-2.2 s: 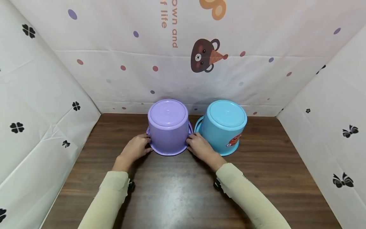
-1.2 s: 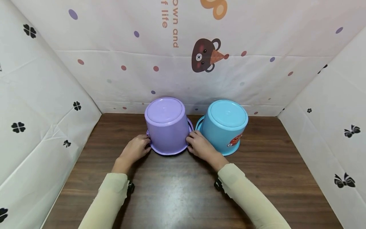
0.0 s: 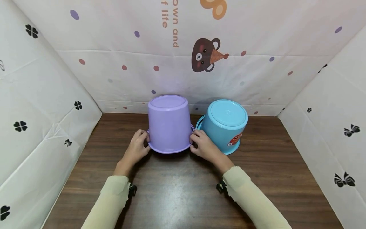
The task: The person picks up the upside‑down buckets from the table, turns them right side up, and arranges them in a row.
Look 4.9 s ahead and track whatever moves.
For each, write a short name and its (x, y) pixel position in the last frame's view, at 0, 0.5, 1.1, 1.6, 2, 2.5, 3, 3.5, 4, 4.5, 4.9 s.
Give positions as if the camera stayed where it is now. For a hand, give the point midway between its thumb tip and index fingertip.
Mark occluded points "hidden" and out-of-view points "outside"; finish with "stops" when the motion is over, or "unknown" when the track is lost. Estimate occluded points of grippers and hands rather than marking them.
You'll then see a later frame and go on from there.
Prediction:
left hand: (148, 144) (147, 144) (147, 143) (148, 144) (146, 144) (146, 143) (144, 140) (144, 137) (143, 132) (144, 128) (144, 123)
right hand: (193, 145) (195, 145) (195, 143) (196, 142) (197, 141) (198, 140) (199, 139) (200, 137) (202, 132) (202, 126) (202, 123)

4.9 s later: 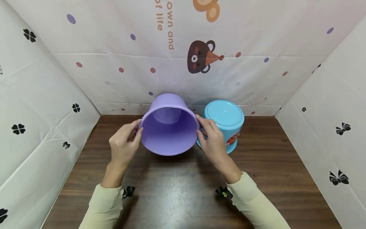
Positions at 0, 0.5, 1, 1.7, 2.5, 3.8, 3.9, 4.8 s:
left hand: (140, 124) (143, 119) (142, 114) (143, 109) (143, 110) (140, 112) (139, 114) (139, 124)
right hand: (198, 123) (198, 119) (196, 113) (194, 108) (192, 110) (189, 113) (190, 115) (191, 124)

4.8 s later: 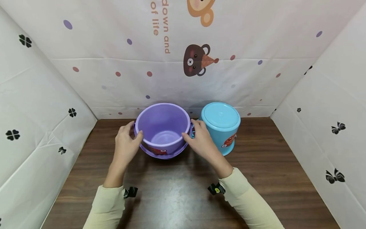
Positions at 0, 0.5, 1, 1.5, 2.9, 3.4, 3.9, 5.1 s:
purple plastic bucket: (163, 130) (163, 128) (162, 125) stops
left hand: (137, 127) (137, 126) (137, 121) (135, 119) (133, 118) (137, 116) (153, 119) (197, 146)
right hand: (188, 126) (187, 123) (186, 118) (185, 116) (185, 113) (190, 115) (203, 117) (238, 142)

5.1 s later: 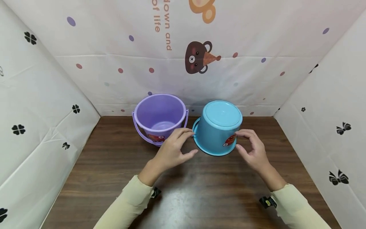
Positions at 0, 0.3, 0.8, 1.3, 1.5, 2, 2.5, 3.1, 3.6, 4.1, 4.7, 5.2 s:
left hand: (197, 144) (202, 148) (204, 151) (203, 150) (203, 150) (201, 150) (200, 151) (199, 150) (199, 152) (199, 149) stops
right hand: (239, 140) (242, 143) (240, 146) (240, 147) (240, 147) (238, 148) (236, 150) (235, 149) (235, 150) (236, 149) (240, 147) (242, 148)

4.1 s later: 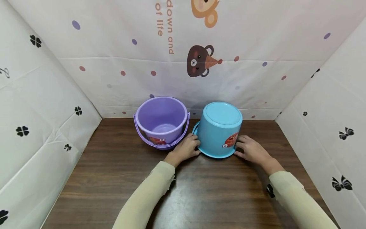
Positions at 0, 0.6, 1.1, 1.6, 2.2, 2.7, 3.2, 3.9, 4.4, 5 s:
blue plastic bucket: (219, 130) (218, 129) (219, 128) (221, 129) (222, 128) (222, 126) (222, 124) (225, 123) (225, 125) (227, 130)
left hand: (200, 151) (200, 150) (200, 149) (199, 148) (200, 146) (200, 146) (200, 143) (201, 135) (201, 128) (202, 123)
right hand: (237, 152) (241, 150) (243, 151) (246, 152) (247, 149) (251, 148) (251, 145) (257, 137) (259, 131) (261, 124)

